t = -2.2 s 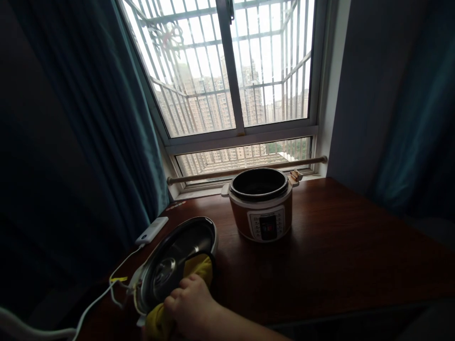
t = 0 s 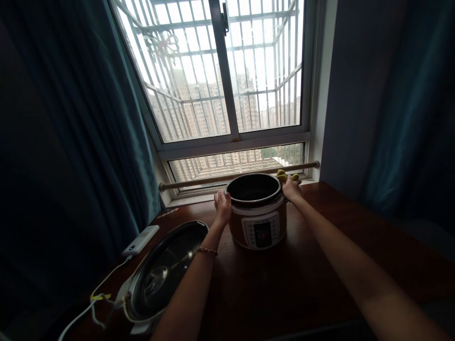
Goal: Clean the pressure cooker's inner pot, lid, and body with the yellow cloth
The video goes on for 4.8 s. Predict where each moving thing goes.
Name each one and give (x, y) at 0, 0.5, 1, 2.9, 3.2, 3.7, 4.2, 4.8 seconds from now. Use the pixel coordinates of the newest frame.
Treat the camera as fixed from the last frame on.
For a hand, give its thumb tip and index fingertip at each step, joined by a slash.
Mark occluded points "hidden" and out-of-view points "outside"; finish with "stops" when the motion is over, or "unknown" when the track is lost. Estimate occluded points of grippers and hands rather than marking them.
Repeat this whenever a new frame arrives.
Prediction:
yellow cloth with dark edging: (286, 177) (284, 175) (284, 164) (292, 155) (312, 198) (324, 262) (314, 259) (310, 260)
copper-colored inner pot with black lining: (254, 193) (254, 193) (254, 193) (251, 176) (258, 240) (276, 293) (273, 290) (270, 289)
left hand: (228, 193)/(223, 190) (228, 189)/(225, 186) (232, 184)/(229, 185) (209, 160)/(208, 157) (203, 210)/(199, 205) (228, 282)/(222, 272) (230, 286)/(226, 276) (229, 290)/(224, 279)
right hand: (282, 179)/(288, 178) (281, 177)/(286, 176) (282, 166)/(287, 163) (283, 144)/(287, 144) (300, 187)/(299, 185) (313, 254)/(311, 250) (306, 256)/(305, 251) (301, 258)/(301, 251)

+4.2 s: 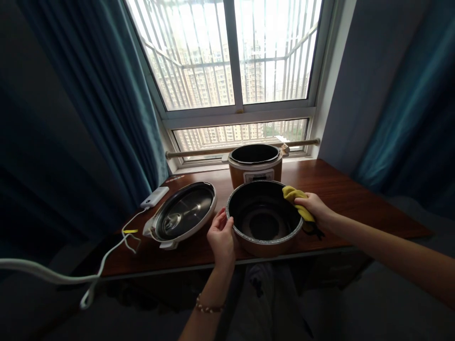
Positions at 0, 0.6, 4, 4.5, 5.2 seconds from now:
yellow cloth with dark edging: (299, 205) (296, 206) (288, 207) (291, 210) (290, 195)
left hand: (232, 216)/(229, 211) (231, 219)/(227, 214) (251, 237)/(257, 227) stops
right hand: (293, 202)/(293, 200) (289, 205)/(290, 201) (286, 207)/(287, 195) (298, 201)/(297, 203) (306, 176)/(304, 176)

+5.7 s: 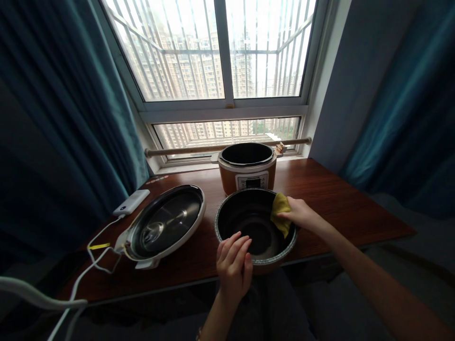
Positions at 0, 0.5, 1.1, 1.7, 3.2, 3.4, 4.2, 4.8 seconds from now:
yellow cloth with dark edging: (282, 212) (255, 199) (286, 222) (283, 247) (262, 278) (230, 248) (252, 200) (231, 229)
left hand: (245, 255)/(253, 242) (244, 255)/(253, 243) (244, 253)/(251, 241) (242, 250)/(246, 230) (273, 273)/(264, 271) (236, 241)/(232, 255) (240, 197)/(249, 191) (227, 230)/(231, 237)
right hand: (283, 210)/(285, 204) (253, 194)/(259, 193) (290, 214)/(284, 205) (258, 251)/(259, 260) (294, 219)/(292, 206) stops

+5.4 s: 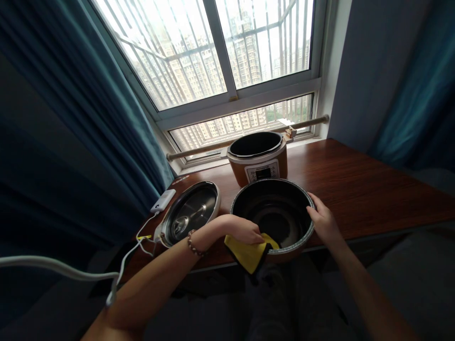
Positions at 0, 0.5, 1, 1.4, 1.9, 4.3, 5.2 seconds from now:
yellow cloth with dark edging: (250, 252) (252, 221) (253, 199) (251, 244) (269, 258) (266, 237) (261, 214)
right hand: (308, 205)/(305, 193) (307, 205)/(304, 192) (308, 205)/(305, 192) (307, 206)/(305, 192) (295, 204)/(289, 192) (271, 213)/(266, 214) (289, 248)/(281, 240)

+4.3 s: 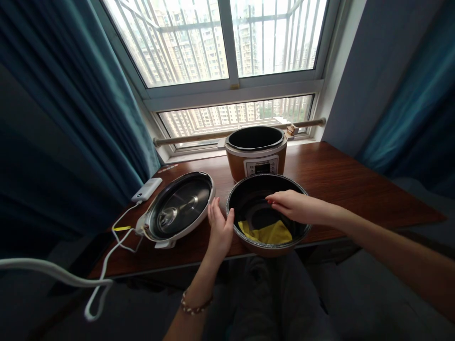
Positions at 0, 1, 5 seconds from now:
yellow cloth with dark edging: (267, 233) (256, 210) (321, 232)
copper-colored inner pot with black lining: (269, 213) (274, 212) (281, 216)
left hand: (231, 209)/(222, 197) (271, 207)/(268, 202) (266, 239)/(268, 236)
right hand: (273, 210)/(267, 210) (291, 245)/(283, 237) (320, 235)/(309, 222)

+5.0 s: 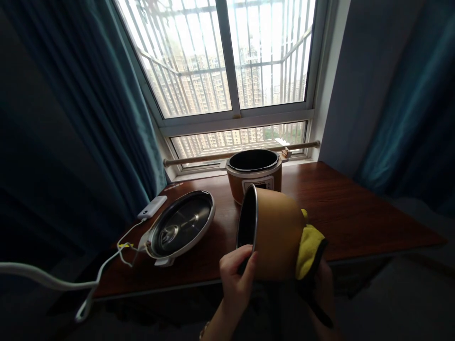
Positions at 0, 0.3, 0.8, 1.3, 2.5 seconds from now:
yellow cloth with dark edging: (311, 250) (310, 241) (306, 235) (275, 217) (287, 212)
left hand: (255, 253)/(258, 251) (256, 250)/(258, 248) (253, 254)/(257, 248) (259, 263)/(263, 271) (261, 285)/(264, 277)
right hand: (307, 252)/(300, 240) (307, 242)/(302, 233) (304, 241)/(299, 234) (265, 241)/(266, 217) (289, 220)/(287, 203)

